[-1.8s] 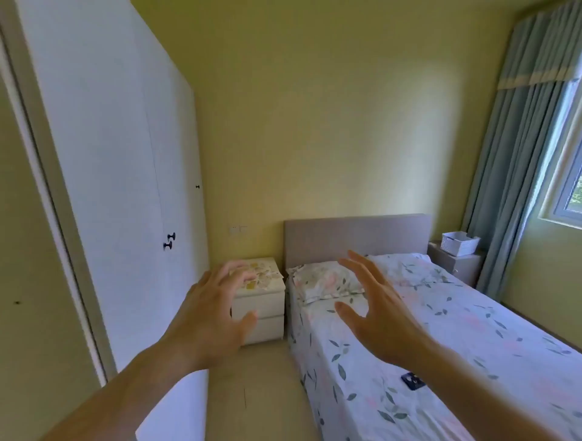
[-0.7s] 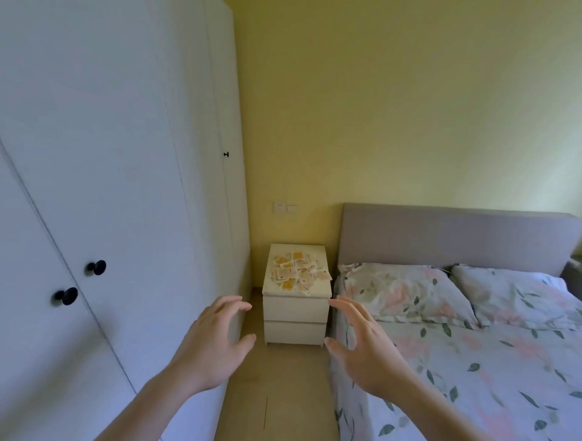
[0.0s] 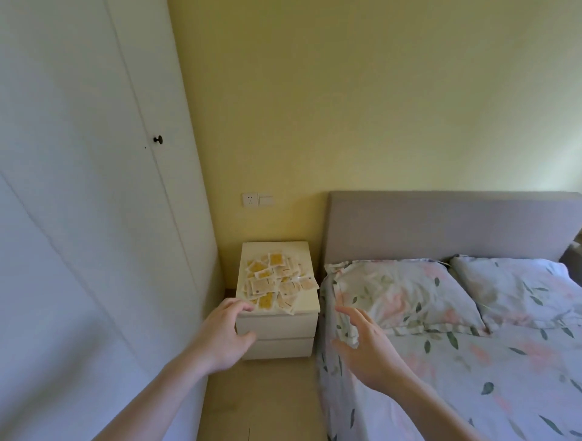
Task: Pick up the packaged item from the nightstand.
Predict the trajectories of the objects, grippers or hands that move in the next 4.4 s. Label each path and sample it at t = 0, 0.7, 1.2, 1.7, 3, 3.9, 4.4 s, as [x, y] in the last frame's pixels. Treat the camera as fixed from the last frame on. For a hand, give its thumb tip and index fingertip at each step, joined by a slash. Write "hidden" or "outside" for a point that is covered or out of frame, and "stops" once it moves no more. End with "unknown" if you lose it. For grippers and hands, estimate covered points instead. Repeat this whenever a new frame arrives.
bunch of clear packets with beige and yellow contents: hidden [263, 285] [263, 285] [263, 285] [267, 286] [263, 263] [258, 269]
bunch of white-edged beige packets: hidden [289, 287] [289, 287] [289, 287] [289, 284] [299, 256] [301, 260]
left hand: [258, 330]/[257, 307] [254, 261]/[248, 253] [252, 258]/[249, 256] [259, 274]/[254, 269] [265, 285]/[261, 279] [264, 256]/[261, 260] [258, 259]/[256, 261]
right hand: [333, 335]/[334, 302] [304, 259]/[305, 248] [292, 261]/[297, 258] [291, 274]/[298, 271] [285, 286]/[300, 282] [301, 259]/[305, 257] [303, 259]/[304, 260]

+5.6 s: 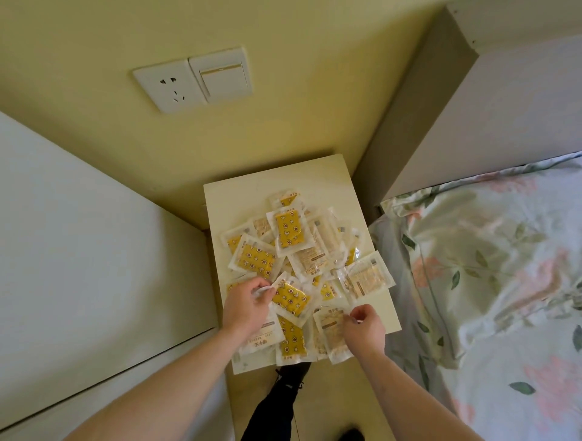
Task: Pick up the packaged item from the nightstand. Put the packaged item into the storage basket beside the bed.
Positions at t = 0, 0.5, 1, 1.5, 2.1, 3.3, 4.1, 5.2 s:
bunch of clear packets with beige and yellow contents: [263, 334] [253, 364] [286, 388] [281, 376] [280, 387] hidden hidden hidden
bunch of white-edged beige packets: [333, 330] [328, 331] [332, 331] [341, 321] [400, 363] hidden hidden hidden
left hand: [276, 286]/[275, 291] [255, 307]/[257, 315] [293, 347]/[299, 349] [285, 332]/[290, 335] [283, 333]/[288, 335] unknown
right hand: [349, 319]/[349, 317] [343, 314]/[351, 306] [348, 314]/[342, 312] [356, 307]/[352, 305] [428, 352]/[424, 353] unknown

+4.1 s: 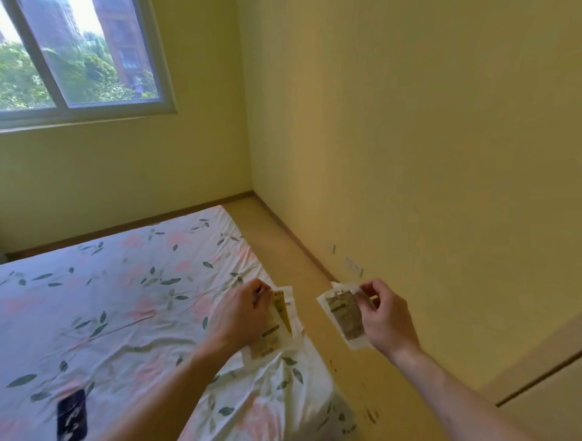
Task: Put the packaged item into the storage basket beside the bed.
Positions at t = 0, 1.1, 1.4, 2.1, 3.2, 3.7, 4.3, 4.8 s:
bunch of clear packets with beige and yellow contents: [273, 329] [318, 181] [297, 170] [226, 140] [168, 113] [138, 106] [72, 116] outside
bunch of white-edged beige packets: [346, 315] [340, 167] [310, 153] [239, 131] [175, 107] [140, 105] [65, 115] outside
left hand: [270, 287]/[272, 292] [303, 168]/[303, 170] [279, 161]/[278, 165] [210, 135]/[212, 136] [156, 116]/[159, 115] [125, 109]/[128, 109] [55, 118]/[57, 120] outside
right hand: [356, 291]/[356, 298] [337, 155]/[340, 156] [306, 143]/[308, 145] [235, 122]/[235, 123] [171, 103]/[171, 102] [134, 101]/[134, 101] [56, 109]/[58, 110] outside

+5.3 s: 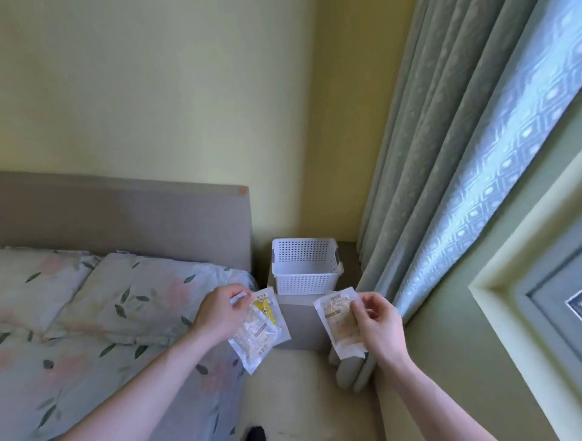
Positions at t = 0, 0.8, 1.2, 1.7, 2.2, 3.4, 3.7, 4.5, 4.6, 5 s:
bunch of clear packets with beige and yellow contents: [257, 329] [292, 250] [292, 260] [289, 266] [291, 275] [284, 252] hidden hidden hidden hidden
bunch of white-edged beige packets: [344, 323] [325, 247] [323, 256] [323, 256] [323, 258] [300, 260] [287, 271] stops
left hand: [251, 294]/[254, 300] [288, 241]/[290, 242] [287, 255]/[291, 253] [290, 258]/[293, 260] [291, 268]/[300, 265] [264, 244]/[271, 238] [262, 249]/[267, 241] [271, 254]/[275, 244] [273, 258]/[275, 247] [276, 265]/[276, 254]
right hand: [355, 296]/[350, 301] [332, 235]/[329, 235] [329, 245]/[328, 244] [330, 245]/[328, 245] [329, 247]/[328, 246] [302, 253]/[299, 255] [293, 263]/[292, 263] [293, 267]/[293, 267] [294, 267]/[296, 264] [311, 268]/[314, 269]

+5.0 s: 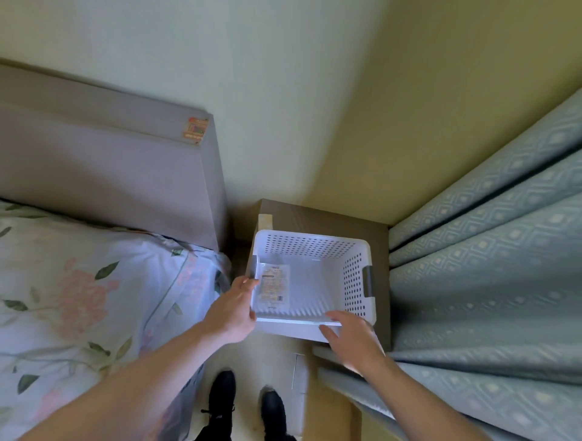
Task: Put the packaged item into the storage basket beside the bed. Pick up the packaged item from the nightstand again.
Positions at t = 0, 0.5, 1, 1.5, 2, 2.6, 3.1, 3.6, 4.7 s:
left hand: [255, 309]/[259, 278] [225, 381]/[227, 342] unknown
right hand: [324, 323]/[326, 313] [307, 364]/[303, 334] unknown

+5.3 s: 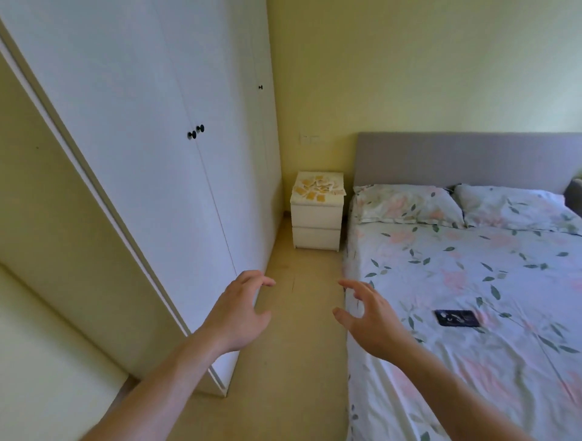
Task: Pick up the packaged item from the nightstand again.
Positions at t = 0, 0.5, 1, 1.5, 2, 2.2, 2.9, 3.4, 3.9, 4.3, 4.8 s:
bunch of yellow patterned packets: hidden [316, 197] [316, 197] [316, 197] [316, 197] [316, 197] [312, 196] [321, 191] [321, 198] [326, 190] [327, 187]
left hand: [270, 304]/[275, 280] [283, 208]/[286, 197] [276, 172]/[277, 166] [294, 164]/[295, 162] [294, 166]/[293, 167] [295, 170]/[293, 171] [302, 186]/[295, 187] [300, 188]/[292, 187] [301, 187]/[294, 187] [300, 187]/[296, 188] [291, 181]/[294, 182]
right hand: [333, 304]/[338, 276] [323, 211]/[328, 199] [310, 174]/[316, 169] [322, 164]/[328, 163] [319, 167]/[322, 168] [314, 171]/[320, 173] [310, 191]/[318, 193] [326, 183]/[325, 183] [317, 194]/[328, 193] [321, 186]/[323, 186] [322, 182]/[325, 184]

